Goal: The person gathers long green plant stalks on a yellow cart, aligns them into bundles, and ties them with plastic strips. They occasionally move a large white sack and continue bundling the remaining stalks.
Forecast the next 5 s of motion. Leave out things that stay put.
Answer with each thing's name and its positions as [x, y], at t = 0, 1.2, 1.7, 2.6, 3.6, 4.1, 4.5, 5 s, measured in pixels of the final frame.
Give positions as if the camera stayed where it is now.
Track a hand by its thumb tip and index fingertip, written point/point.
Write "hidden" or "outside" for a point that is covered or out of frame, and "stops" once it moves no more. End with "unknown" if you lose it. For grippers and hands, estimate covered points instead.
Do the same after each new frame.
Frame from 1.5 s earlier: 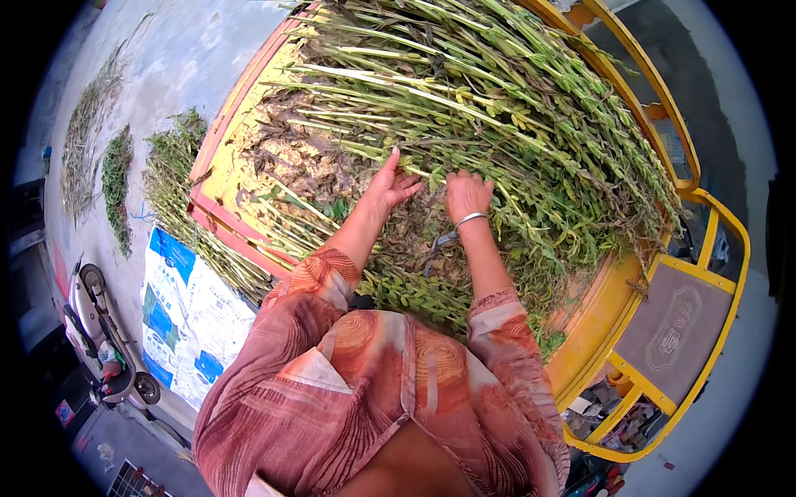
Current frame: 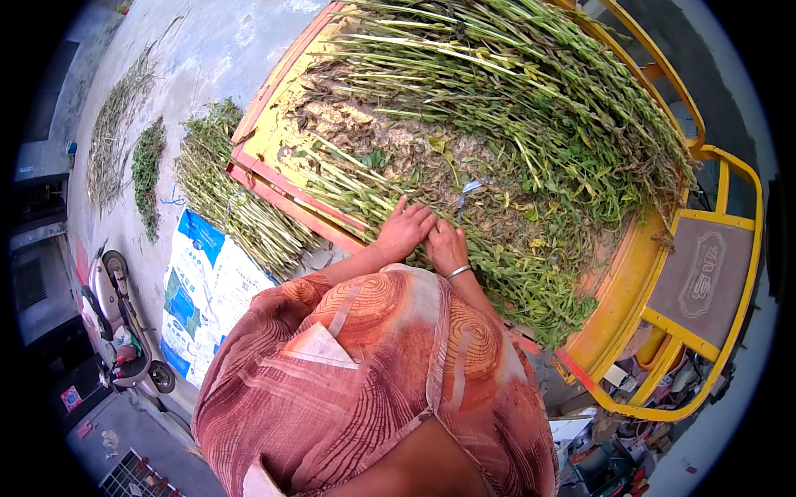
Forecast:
handful of green pod stalks: hidden [464, 125] [451, 133] [463, 149] [492, 160] [511, 144] [578, 158] [469, 204]
yellowish plant stalk: hidden hidden hidden hidden [546, 222] [546, 262] [519, 256] [461, 289]
left hand: [422, 231]/[433, 215] [440, 114]/[445, 96] [421, 87]/[422, 84] [464, 142]/[466, 136] [418, 152]/[429, 136] [399, 151]/[407, 99] [442, 185]/[457, 133] [409, 196]/[422, 183]
right hand: [425, 238]/[427, 227] [493, 138]/[492, 146] [510, 148]/[497, 150] [536, 162]/[513, 161] [572, 233]/[552, 214] [568, 266]/[568, 260] [558, 262]/[554, 251] [502, 301]/[491, 301]

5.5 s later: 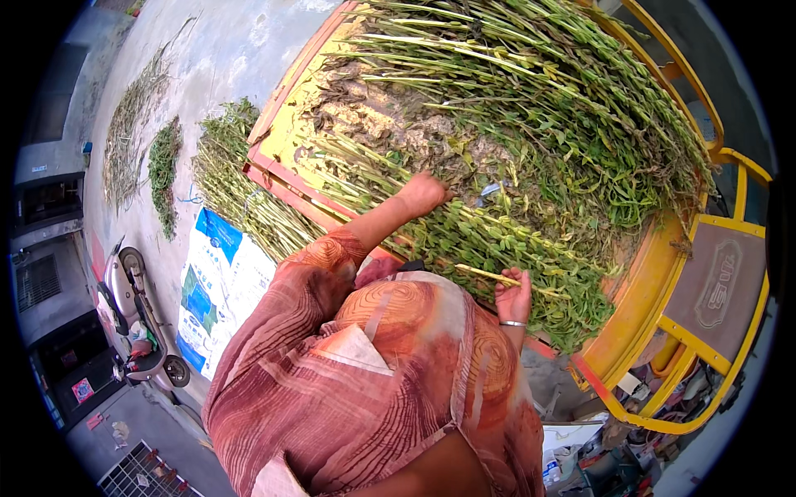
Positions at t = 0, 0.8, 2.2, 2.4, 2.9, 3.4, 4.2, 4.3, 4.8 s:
bundle of green stalks: [442, 236] [442, 236] [475, 239] [467, 236] [466, 232] [470, 233] [464, 224] stops
handful of green pod stalks: [460, 217] [481, 225] hidden hidden hidden hidden hidden hidden hidden
yellowish plant stalk: [485, 273] [500, 261] [495, 261] [463, 236] [460, 234] hidden hidden hidden hidden
left hand: [436, 199]/[448, 195] [423, 205]/[438, 197] [424, 191]/[439, 178] [427, 191]/[440, 181] [421, 200]/[441, 185] [435, 231]/[453, 193] [435, 227]/[474, 188] [428, 243]/[471, 203] [429, 225]/[466, 209]
right hand: [529, 272]/[515, 270] [531, 280]/[518, 276] [571, 291]/[565, 292] [512, 252]/[508, 254] [460, 248]/[474, 253] [468, 261]/[479, 251] [440, 292]/[446, 279] [445, 285]/[451, 273] [452, 268]/[455, 260]

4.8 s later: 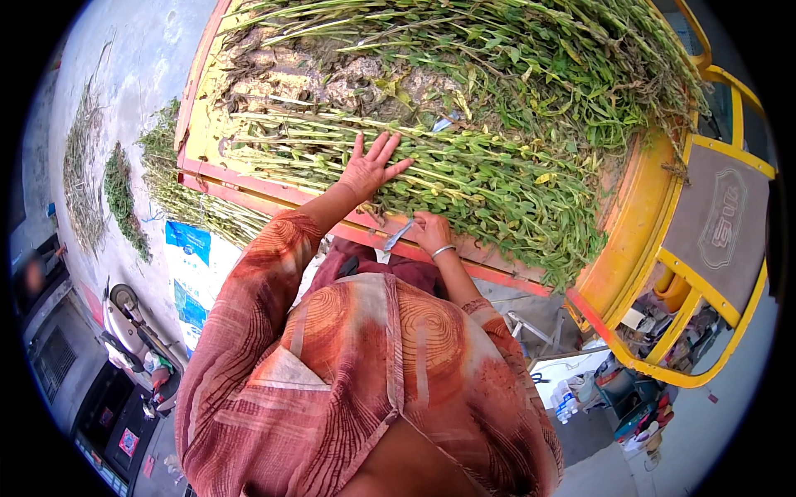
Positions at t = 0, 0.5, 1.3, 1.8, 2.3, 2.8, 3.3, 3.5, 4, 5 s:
thin pale green stalk: hidden [426, 62] [405, 77] [440, 140] [416, 178] [395, 205] [394, 177] [399, 178] [429, 174] hidden
left hand: [376, 183]/[413, 157] [382, 178]/[414, 161] [394, 180]/[416, 157] [400, 95]/[413, 96] [424, 190]/[421, 189] [289, 164]/[289, 172] [338, 190]/[326, 181] [354, 194]/[349, 164] [358, 184]/[352, 159] [356, 186]/[350, 176]
right hand: [415, 223]/[416, 213] [482, 108]/[489, 98] [496, 148]/[508, 152] [524, 251]/[535, 258] [521, 272]/[516, 278] [519, 256]/[519, 258] [499, 200]/[506, 187] [502, 206]/[513, 188] [553, 224]/[563, 213] [392, 169]/[396, 167]

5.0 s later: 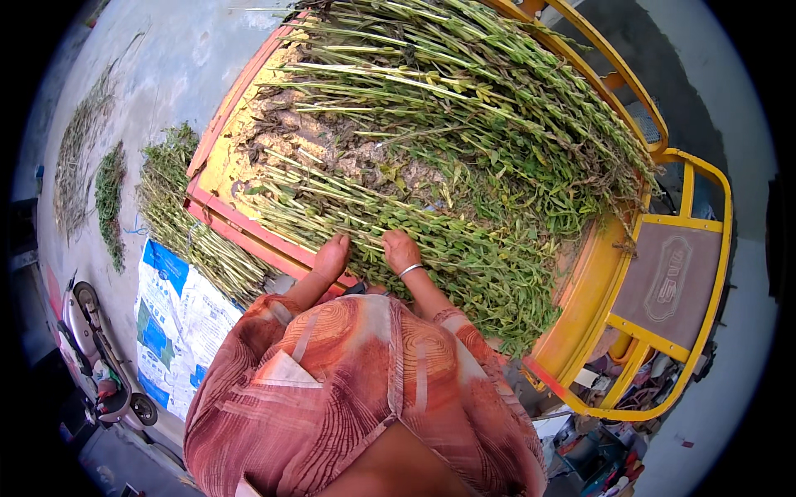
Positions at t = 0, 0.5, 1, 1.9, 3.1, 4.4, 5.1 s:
long yellow-green stalk: [417, 140] [417, 140] [419, 139] [422, 161] [390, 170] [382, 228] hidden
brownish plant stalk: hidden [420, 138] [437, 171] [376, 215] [327, 223] hidden hidden
left hand: [349, 251]/[345, 242] [354, 255]/[352, 244] [377, 224]/[367, 202] [370, 215]/[374, 216] [301, 218]/[304, 225] [300, 194]/[299, 201] [290, 280]/[292, 294]
right hand: [383, 242]/[386, 241] [438, 159]/[439, 140] [463, 160]/[457, 155] [416, 215]/[422, 186] [457, 178]/[456, 160] [446, 262]/[447, 250] [461, 205]/[464, 194]

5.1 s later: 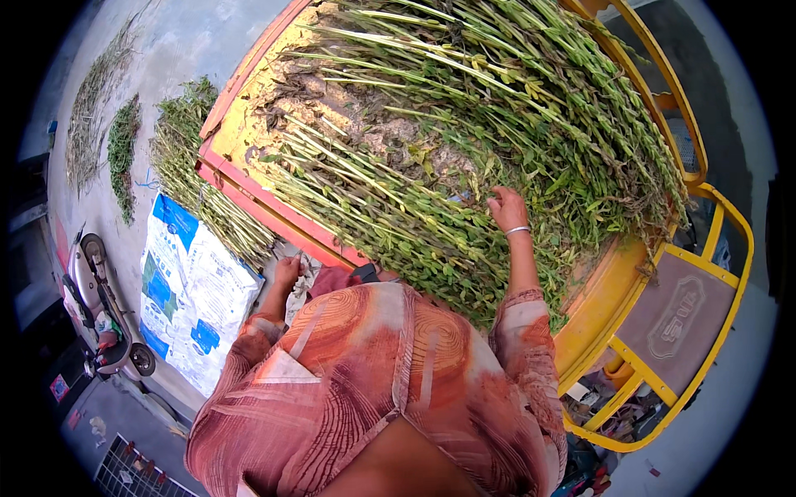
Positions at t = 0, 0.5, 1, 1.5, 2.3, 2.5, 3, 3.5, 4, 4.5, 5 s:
bundle of green stalks: [404, 221] [404, 221] [404, 221] [404, 221] [416, 239] [414, 240] [419, 244] [419, 242] [417, 238] [417, 236] [420, 231]
blue-white plastic strip: [458, 199] [461, 198] [459, 198] [458, 211] [437, 251] [434, 244] [440, 249] [438, 250] [435, 252] [444, 253] [442, 251]
left hand: [299, 252]/[301, 266] [318, 282]/[314, 281] [388, 279]/[381, 275] [400, 284]/[395, 285] [417, 273]/[412, 281] [414, 273]/[407, 278] [410, 260]/[406, 261] [412, 260]/[407, 261] [419, 254]/[414, 249] stops
right hand: [490, 200]/[494, 190] [478, 194]/[477, 190] [466, 195]/[470, 195] [458, 214]/[462, 213] [427, 272]/[432, 271] [424, 262]/[427, 265] [435, 270]/[434, 272] [426, 272]/[422, 277] [422, 273]/[418, 276] [450, 270]/[446, 269] [440, 270]/[439, 272]

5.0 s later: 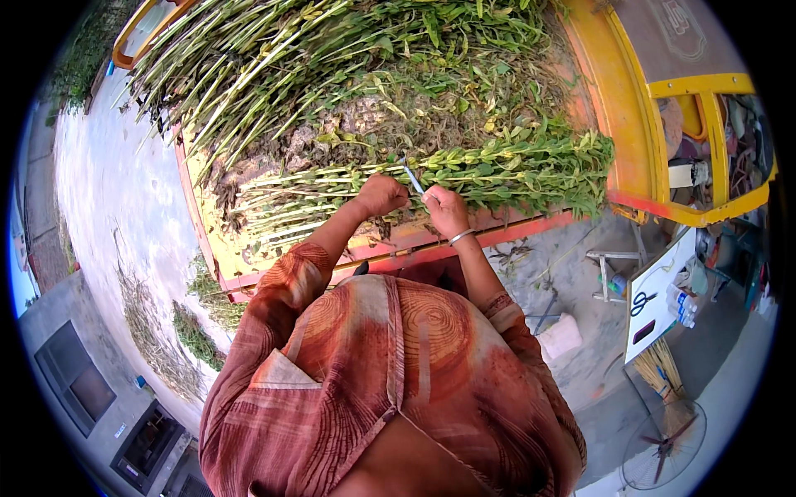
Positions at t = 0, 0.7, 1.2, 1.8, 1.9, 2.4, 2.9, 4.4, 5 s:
left hand: [405, 205]/[399, 204] [411, 204]/[401, 204] [407, 208]/[398, 208] [408, 206]/[399, 205] [405, 205]/[400, 203] [401, 200]/[396, 198] [397, 201]/[397, 197] [409, 192]/[404, 189] [409, 195]/[407, 191]
right hand: [425, 195]/[429, 198] [404, 219]/[406, 223] [426, 207]/[430, 202] [470, 234]/[471, 232] [478, 267]/[482, 253] [408, 205]/[412, 196] [408, 208]/[414, 207] [416, 196]/[416, 184] [414, 198]/[420, 190]

